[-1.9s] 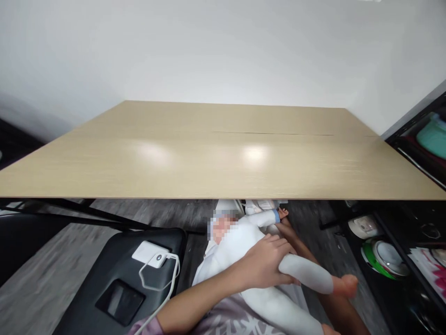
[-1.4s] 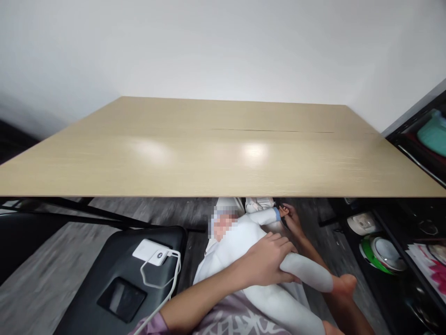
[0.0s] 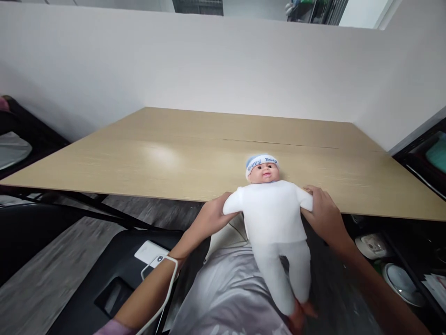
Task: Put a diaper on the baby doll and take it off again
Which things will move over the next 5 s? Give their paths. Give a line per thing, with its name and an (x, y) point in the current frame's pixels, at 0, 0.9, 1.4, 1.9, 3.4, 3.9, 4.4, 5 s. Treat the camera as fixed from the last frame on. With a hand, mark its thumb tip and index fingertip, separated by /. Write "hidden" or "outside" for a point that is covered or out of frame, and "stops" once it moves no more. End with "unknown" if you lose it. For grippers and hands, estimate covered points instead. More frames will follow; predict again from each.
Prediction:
baby doll in white outfit: (275, 228) (264, 175) (260, 142) (260, 138) stops
white disposable diaper: hidden hidden hidden hidden (266, 236) (279, 235) (266, 226) (266, 213)
left hand: (241, 210)/(239, 198) (233, 165)/(230, 156) (235, 138)/(231, 129) (232, 137)/(231, 131) (266, 225)/(262, 230) (274, 250)/(270, 246) (258, 228)/(252, 231) (244, 216)/(244, 217)
right hand: (301, 203)/(301, 193) (294, 171)/(291, 164) (285, 144)/(287, 139) (289, 144)/(291, 140) unknown

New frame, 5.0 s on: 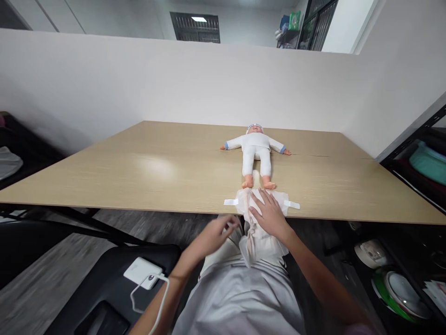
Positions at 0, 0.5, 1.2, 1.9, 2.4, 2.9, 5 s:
baby doll in white outfit: (256, 147) (256, 147) (254, 135) (251, 135) (253, 145) (253, 147) (255, 154)
white disposable diaper: (262, 223) (260, 222) (264, 205) (256, 173) (255, 171) (255, 171) (257, 165)
left hand: (240, 226)/(240, 228) (246, 179)/(268, 175) (267, 141)/(271, 135) (264, 143)/(269, 136) (246, 170)/(253, 161) (235, 178)/(245, 173) (247, 147)/(246, 155)
right hand: (251, 208)/(250, 194) (251, 211)/(249, 195) (248, 185)/(247, 172) (258, 158)/(257, 157) (273, 163)/(264, 163) (274, 175)/(266, 174) (268, 153)/(268, 159)

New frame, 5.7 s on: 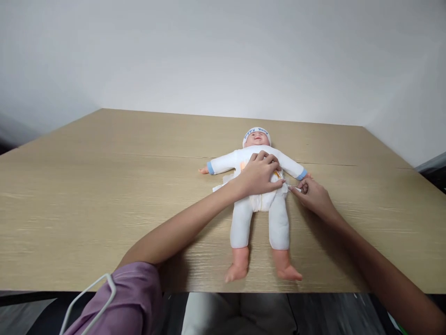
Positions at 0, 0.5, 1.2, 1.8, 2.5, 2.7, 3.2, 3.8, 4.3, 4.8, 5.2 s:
left hand: (284, 181)/(280, 173) (285, 185)/(283, 166) (260, 166)/(264, 152) (224, 189)/(215, 190) (252, 161)/(245, 172) (249, 172)/(243, 167) (252, 224)/(252, 220) (258, 207)/(245, 208) (254, 205)/(251, 205) stops
right hand: (289, 185)/(301, 190) (288, 170)/(294, 179) (279, 192)/(270, 172) (247, 172)/(259, 174) (248, 170)/(258, 174) (256, 170)/(262, 173) (258, 210)/(264, 215) (264, 208)/(271, 212) (266, 210)/(267, 208) (264, 206)/(267, 203) (263, 206)/(267, 203)

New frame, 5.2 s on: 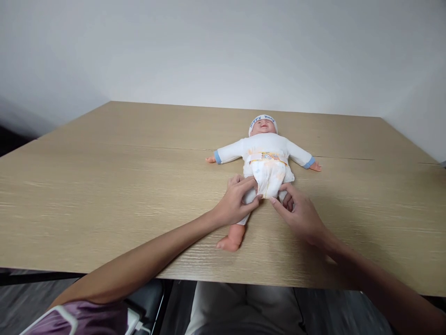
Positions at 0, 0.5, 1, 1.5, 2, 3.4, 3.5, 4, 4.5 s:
baby doll in white outfit: (266, 157) (266, 157) (266, 157) (266, 157) (266, 157) (266, 157) (266, 157) (266, 163) (299, 205)
white disposable diaper: (268, 174) (267, 174) (265, 176) (266, 177) (267, 178) (267, 178) (267, 178) (267, 178) (306, 225)
left hand: (261, 196)/(256, 199) (261, 196)/(256, 197) (257, 192)/(248, 182) (258, 193)/(248, 182) (261, 190)/(258, 187) (251, 174)/(256, 161) (254, 175)/(262, 159) (242, 155)/(238, 141) (249, 189)/(234, 176)
right hand: (271, 199)/(275, 196) (270, 199)/(275, 196) (276, 192)/(289, 186) (277, 194)/(278, 193) (276, 194)/(276, 195) (282, 184)/(281, 162) (281, 184)/(276, 161) (290, 160)/(296, 145) (307, 181)/(304, 169)

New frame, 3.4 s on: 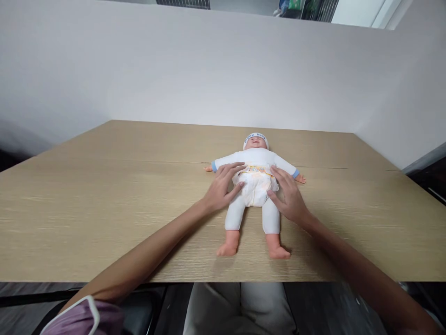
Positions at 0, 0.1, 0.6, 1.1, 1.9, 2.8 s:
baby doll in white outfit: (256, 172) (256, 172) (255, 174) (279, 204) outside outside
white disposable diaper: (255, 185) (255, 185) (255, 185) (289, 224) outside outside
left hand: (242, 183)/(246, 172) (244, 183)/(251, 170) (235, 168)/(231, 156) (240, 195)/(227, 185) outside outside
right hand: (269, 191)/(267, 172) (267, 191)/(263, 172) (277, 171)/(282, 158) (289, 187)/(288, 178) (280, 332)/(266, 311) (296, 327)/(296, 330)

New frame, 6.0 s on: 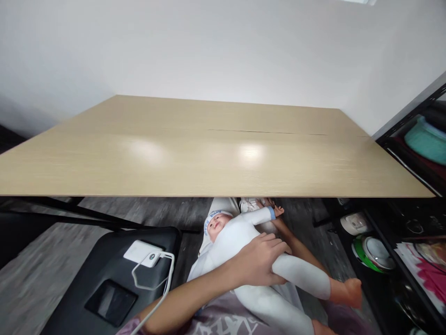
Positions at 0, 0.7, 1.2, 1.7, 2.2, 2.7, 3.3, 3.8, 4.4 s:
baby doll in white outfit: (247, 258) (249, 257) (246, 275) (275, 225) (264, 190) (257, 154) (250, 128) (250, 127) (250, 122)
left hand: (287, 282)/(295, 256) (287, 283)/(295, 258) (223, 304)/(236, 277) (228, 209)/(225, 188) (230, 180)/(225, 170) (227, 150)/(222, 145) (220, 128)/(217, 121) (218, 131)/(214, 122) (250, 224)/(249, 226)

